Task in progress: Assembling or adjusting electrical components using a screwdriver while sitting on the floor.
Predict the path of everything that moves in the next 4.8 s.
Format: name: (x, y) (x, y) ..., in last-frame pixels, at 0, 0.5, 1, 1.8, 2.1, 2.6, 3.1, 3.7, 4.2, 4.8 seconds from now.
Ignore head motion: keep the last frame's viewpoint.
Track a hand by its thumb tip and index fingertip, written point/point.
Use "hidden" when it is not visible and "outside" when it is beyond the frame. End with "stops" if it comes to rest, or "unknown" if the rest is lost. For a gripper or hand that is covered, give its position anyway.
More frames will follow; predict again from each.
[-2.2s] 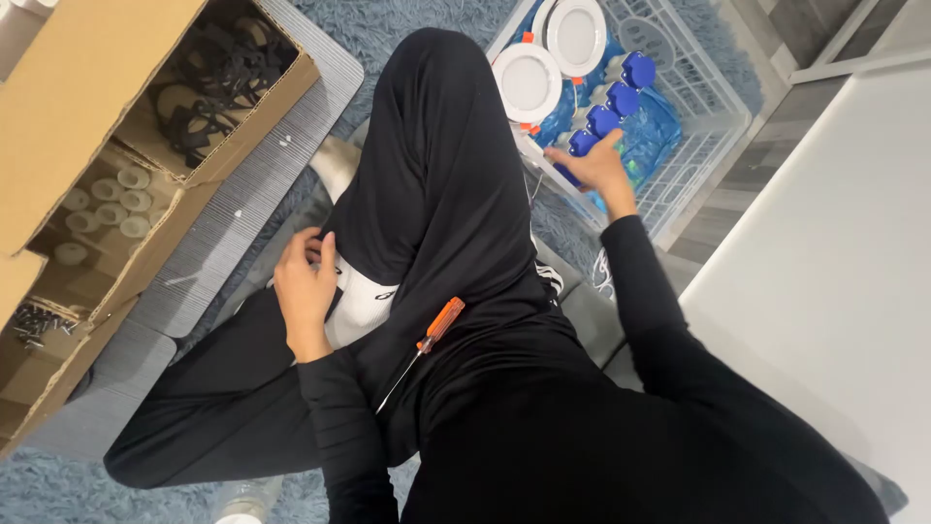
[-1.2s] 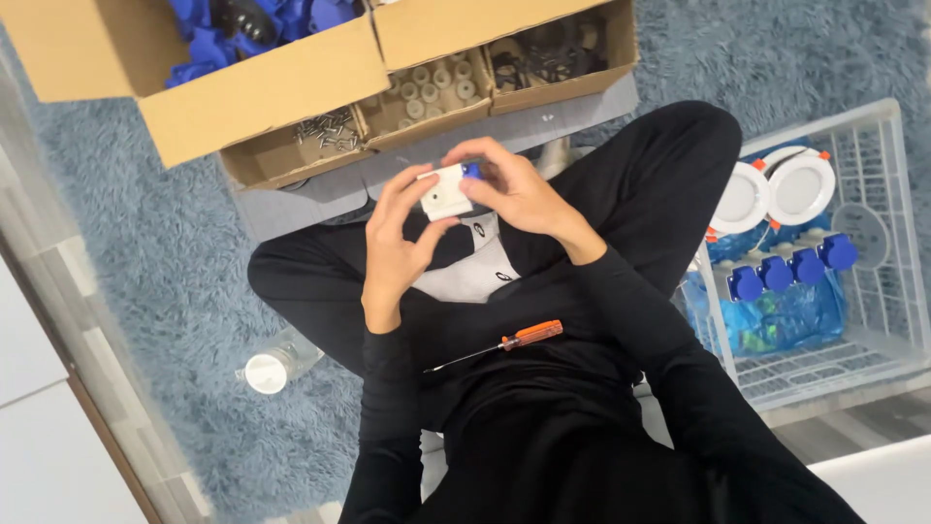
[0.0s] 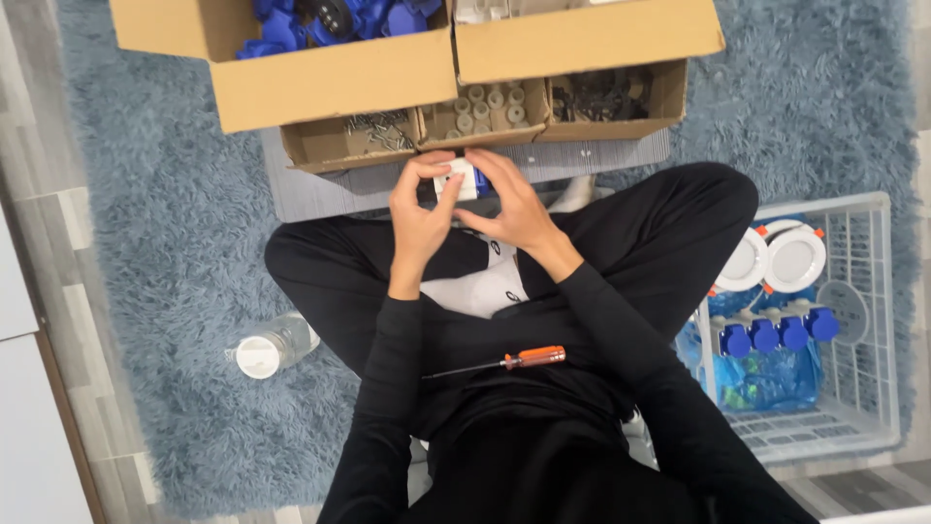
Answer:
orange-handled screwdriver: (512, 361) (512, 361) (512, 361) (512, 361) (512, 361) (512, 361) (510, 359) (513, 350) (593, 222) (602, 203)
left hand: (463, 175)/(451, 174) (453, 188)/(468, 167) (469, 191)/(467, 169) (449, 189)/(452, 193) (457, 175)/(453, 170) (485, 193)/(478, 180) (482, 190)/(478, 168) (483, 194)/(478, 173) stops
right hand: (453, 207)/(466, 155) (459, 202)/(469, 159) (458, 205)/(468, 161) (457, 202)/(468, 159) (456, 205)/(467, 162) (458, 199)/(470, 160) (534, 353)/(537, 346) (532, 361)/(525, 347) (634, 224)/(622, 210) (644, 199)/(632, 192)

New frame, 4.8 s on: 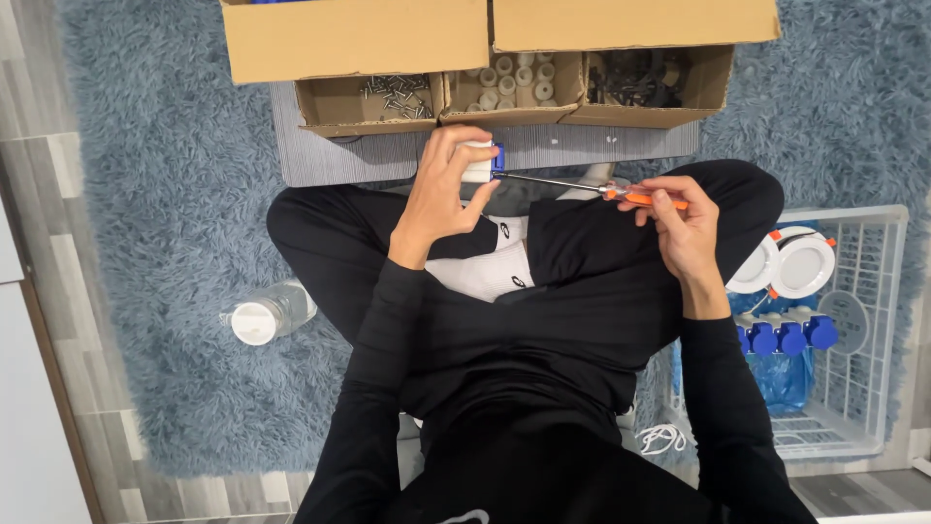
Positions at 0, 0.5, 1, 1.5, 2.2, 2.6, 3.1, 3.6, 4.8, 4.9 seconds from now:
orange-handled screwdriver: (612, 191) (615, 194) (615, 189) (610, 190) (608, 187) (636, 180) (654, 188) (642, 183) (641, 171) (639, 169)
white socket housing: (477, 162) (477, 164) (477, 165) (474, 166) (477, 172) (493, 171) (489, 179) (477, 173) (468, 152) (468, 152)
blue socket insert with black core: (498, 159) (498, 161) (499, 162) (496, 163) (497, 169) (513, 167) (511, 175) (498, 167) (496, 151) (496, 151)
left hand: (499, 179)/(499, 152) (497, 182)/(500, 153) (493, 184)/(499, 136) (487, 186)/(499, 140) (487, 195)/(499, 147) (498, 197)/(508, 150) (493, 198)/(498, 157) (487, 193)/(489, 149) (413, 126)/(407, 118) (478, 166)/(459, 139)
right hand: (660, 190)/(648, 181) (663, 190)/(651, 181) (639, 197)/(644, 179) (647, 176)/(641, 172) (643, 171)/(639, 162) (653, 164)/(634, 173) (635, 204)/(642, 172) (646, 188)/(645, 176) (673, 185)/(675, 172) (674, 184)/(672, 167)

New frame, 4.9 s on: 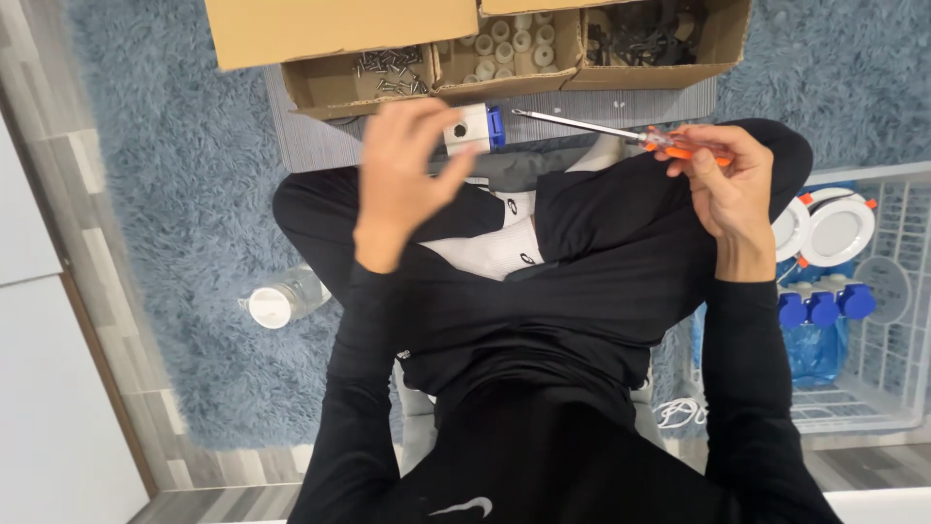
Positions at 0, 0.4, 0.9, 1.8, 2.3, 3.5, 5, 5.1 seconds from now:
orange-handled screwdriver: (655, 140) (648, 142) (637, 154) (634, 154) (631, 154) (638, 155) (662, 144) (663, 146)
white socket housing: (467, 130) (472, 134) (479, 145) (479, 148) (479, 149) (478, 145) (466, 137) (466, 137)
left hand: (479, 144)/(458, 116) (497, 152)/(485, 104) (500, 158)/(505, 141) (503, 155)/(505, 136) (499, 157)/(504, 136) (504, 153)/(504, 135) (408, 80)/(384, 96) (397, 78)/(363, 118)
right hand: (696, 155)/(695, 136) (706, 139)/(696, 132) (694, 144)/(680, 137) (688, 142)/(674, 137) (660, 159)/(669, 141) (677, 141)/(668, 141) (707, 143)/(697, 135) (706, 148)/(700, 136)

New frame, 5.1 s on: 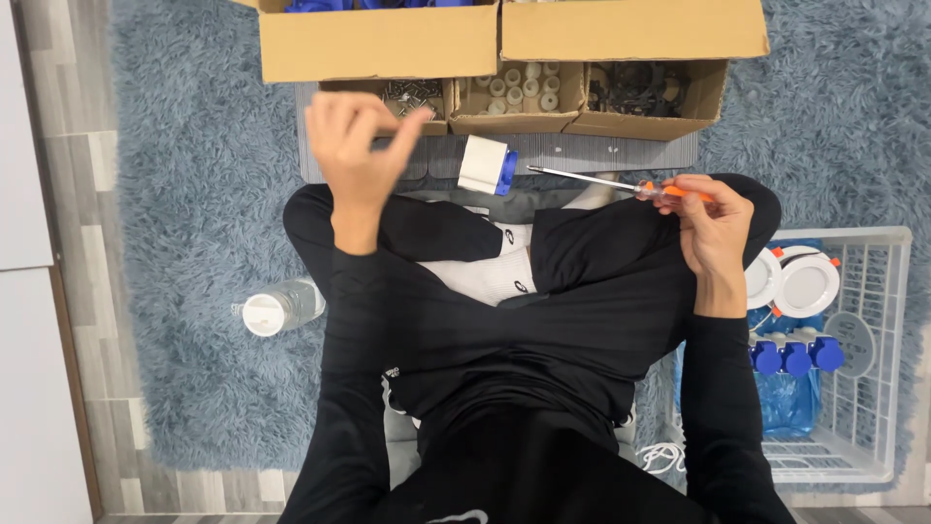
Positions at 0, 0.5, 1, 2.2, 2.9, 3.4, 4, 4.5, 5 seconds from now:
orange-handled screwdriver: (649, 191) (640, 191) (639, 194) (626, 196) (628, 191) (628, 192) (629, 196) (644, 196) (650, 188)
left hand: (424, 106)/(391, 138) (506, 178)/(500, 135) (517, 185)/(511, 162) (505, 186)/(514, 175) (505, 183)/(511, 173) (508, 181)/(513, 171) (509, 182)/(511, 173) (516, 174)/(529, 163) (405, 98)/(399, 103)
right hand: (687, 194)/(681, 184) (681, 196)/(675, 183) (685, 196)/(676, 185) (648, 208)/(660, 189) (656, 189)/(653, 172) (671, 174)/(651, 169) (662, 183)/(657, 177) (680, 190)/(673, 188) (682, 202)/(685, 187)

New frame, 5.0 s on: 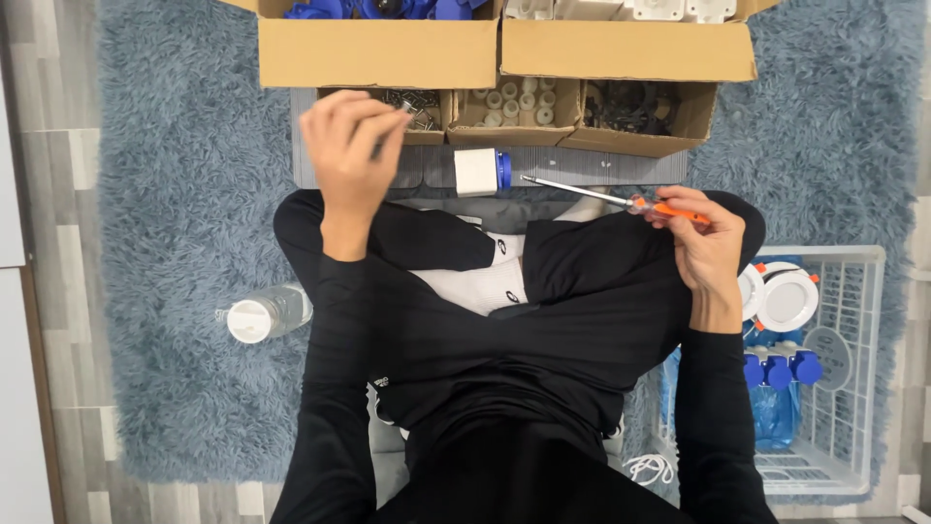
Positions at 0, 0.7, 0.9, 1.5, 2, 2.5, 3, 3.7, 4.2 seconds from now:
orange-handled screwdriver: (640, 205) (640, 201) (638, 202) (636, 206) (640, 203) (617, 258) (496, 362) (499, 359) (503, 365)
left hand: (406, 113)/(400, 117) (505, 191)/(510, 150) (509, 186)/(513, 170) (510, 192)/(514, 183) (511, 191)/(512, 191) (510, 186)/(511, 188) (514, 182)/(518, 184) (422, 138)/(417, 119) (484, 199)/(505, 187)
right hand: (671, 219)/(673, 204) (682, 209)/(677, 195) (684, 206)/(677, 195) (685, 208)/(677, 200) (689, 206)/(683, 197) (661, 256)/(655, 246) (515, 369)/(509, 364) (522, 357)/(509, 341) (524, 333)/(510, 316)

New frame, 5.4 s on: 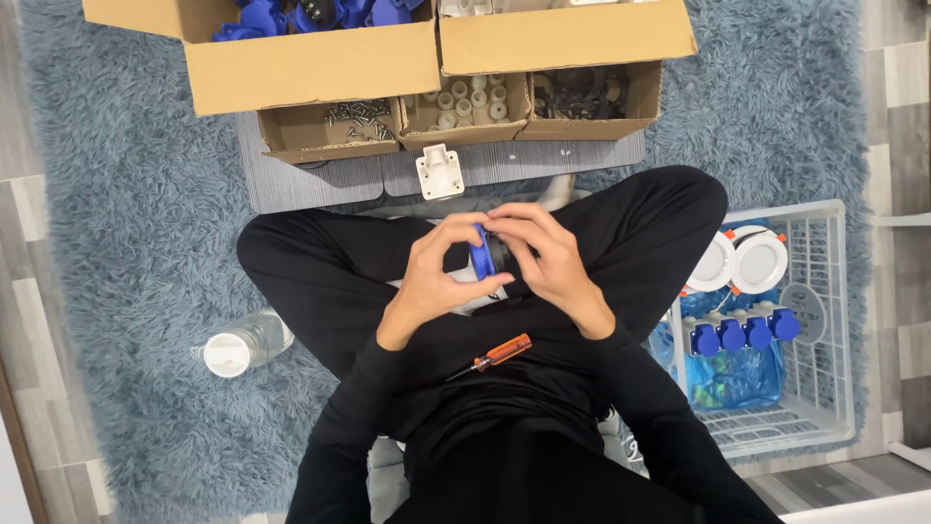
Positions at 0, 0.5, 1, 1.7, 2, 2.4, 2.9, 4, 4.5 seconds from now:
orange-handled screwdriver: (483, 362) (483, 362) (483, 362) (480, 365) (489, 369) (528, 308) (525, 272) (511, 289) (506, 291)
blue socket insert with black core: (487, 255) (487, 257) (424, 225) (379, 236) (364, 221) (372, 238) (393, 246) stops
black rubber gasket: (493, 250) (494, 251) (651, 99) hidden hidden hidden hidden hidden hidden
left hand: (508, 277)/(478, 246) (506, 277)/(481, 252) (414, 225)/(413, 199) (343, 214)/(375, 206) (334, 215)/(363, 193) (328, 219)/(385, 220) (434, 234)/(411, 231) (423, 222)/(411, 244) (412, 218)/(405, 241)
right hand: (501, 230)/(486, 225) (503, 225)/(494, 228) (663, 92)/(659, 79) (487, 368)/(485, 359) (498, 373)/(495, 367) (540, 321)/(525, 308) (537, 284)/(533, 264) (520, 302)/(512, 279) (522, 297)/(504, 287)

